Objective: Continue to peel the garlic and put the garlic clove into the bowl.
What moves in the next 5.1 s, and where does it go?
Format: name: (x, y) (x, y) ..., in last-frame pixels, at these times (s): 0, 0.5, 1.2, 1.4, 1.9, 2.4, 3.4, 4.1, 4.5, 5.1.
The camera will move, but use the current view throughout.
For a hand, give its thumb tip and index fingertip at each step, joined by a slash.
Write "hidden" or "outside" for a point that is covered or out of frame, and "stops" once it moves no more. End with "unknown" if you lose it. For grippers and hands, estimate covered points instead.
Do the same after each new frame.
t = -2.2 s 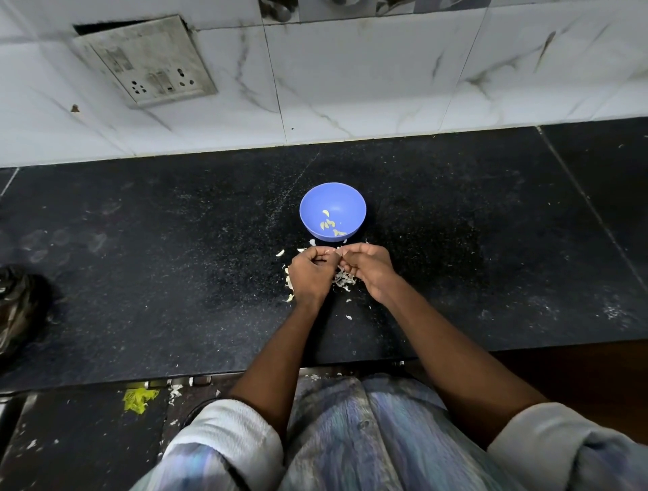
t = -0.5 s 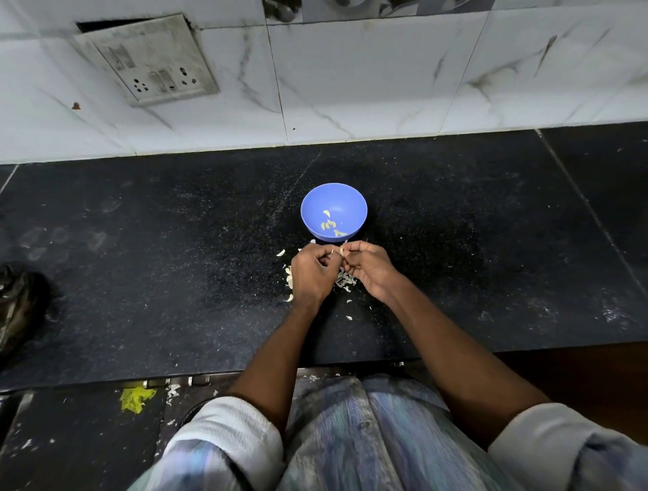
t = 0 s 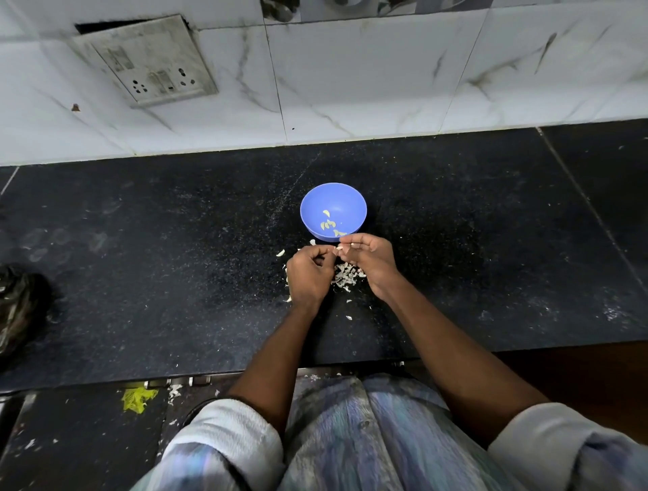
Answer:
left hand: (333, 253)/(336, 252) (340, 255)/(343, 259) (336, 259)/(337, 266) (335, 256)/(333, 267) (333, 253)/(333, 265) (329, 254)/(331, 266) (334, 258)/(336, 268) (336, 255)/(342, 253) stops
right hand: (341, 254)/(342, 244) (344, 256)/(343, 248) (340, 259)/(339, 248) (339, 258)/(339, 247) (339, 257)/(338, 246) (339, 256)/(339, 254) stops

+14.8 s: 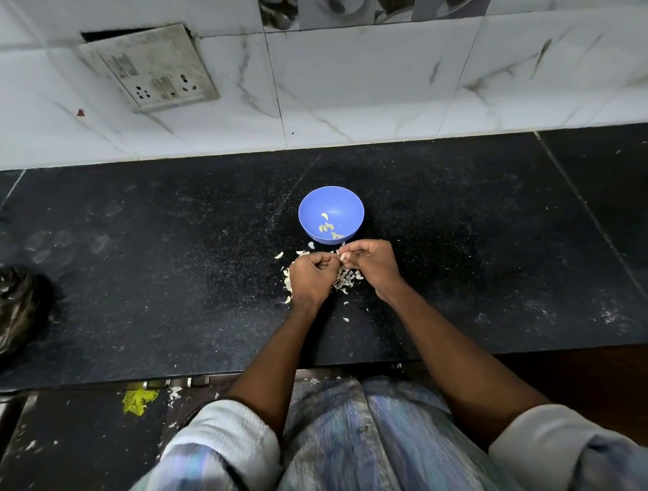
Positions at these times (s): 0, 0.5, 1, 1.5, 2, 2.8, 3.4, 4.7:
left hand: (337, 258)/(339, 265) (339, 263)/(338, 272) (333, 257)/(338, 261) (339, 261)/(341, 266) (335, 260)/(339, 265) (335, 260)/(338, 268) (335, 257)/(329, 272) (337, 261)/(330, 276)

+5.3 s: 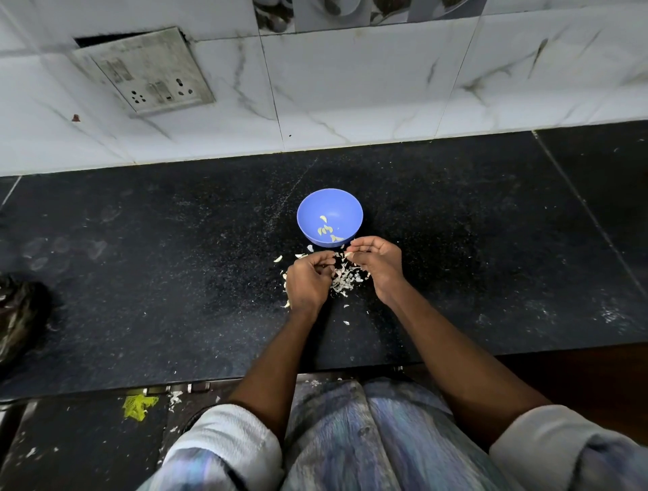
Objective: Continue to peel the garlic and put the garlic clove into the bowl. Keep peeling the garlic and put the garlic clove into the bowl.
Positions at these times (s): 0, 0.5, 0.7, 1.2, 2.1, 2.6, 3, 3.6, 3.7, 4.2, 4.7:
garlic clove: (348, 254) (347, 256) (345, 257) (338, 257) (336, 260) (336, 255) (339, 256) (334, 230) (332, 230) (325, 228) (325, 228)
left hand: (331, 268)/(334, 260) (336, 266)/(330, 271) (324, 273)/(336, 260) (334, 263)/(335, 257) (334, 261)/(333, 258) (332, 260)/(334, 256) (335, 262)/(334, 254) (318, 275)/(331, 265) (304, 272)/(318, 262) (265, 285)/(270, 272) (283, 297)/(287, 280)
right hand: (348, 260)/(352, 247) (349, 263)/(348, 254) (347, 264)/(346, 255) (345, 252)/(345, 258) (343, 261)/(340, 260) (343, 264)/(338, 258) (345, 263)/(340, 259) (337, 234)/(334, 226) (336, 233)/(334, 227) (296, 298)/(293, 286) (316, 283)/(301, 275)

